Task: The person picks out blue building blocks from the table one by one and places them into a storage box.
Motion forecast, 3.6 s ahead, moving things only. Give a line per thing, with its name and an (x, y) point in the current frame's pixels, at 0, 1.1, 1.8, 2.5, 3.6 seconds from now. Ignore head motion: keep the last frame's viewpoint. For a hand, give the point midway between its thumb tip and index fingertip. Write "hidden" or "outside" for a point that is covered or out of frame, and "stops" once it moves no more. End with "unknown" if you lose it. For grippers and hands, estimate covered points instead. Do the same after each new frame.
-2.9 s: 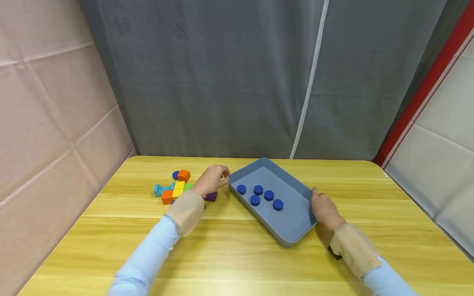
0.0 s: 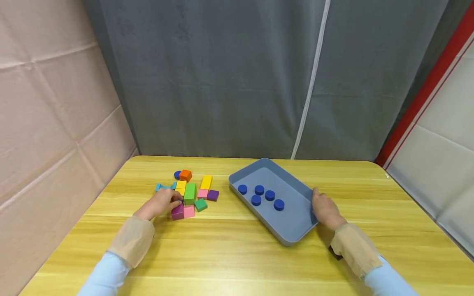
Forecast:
blue round block: (179, 203) (178, 204) (176, 202) (181, 192) (206, 180)
left hand: (179, 203) (177, 208) (178, 205) (183, 192) (209, 183)

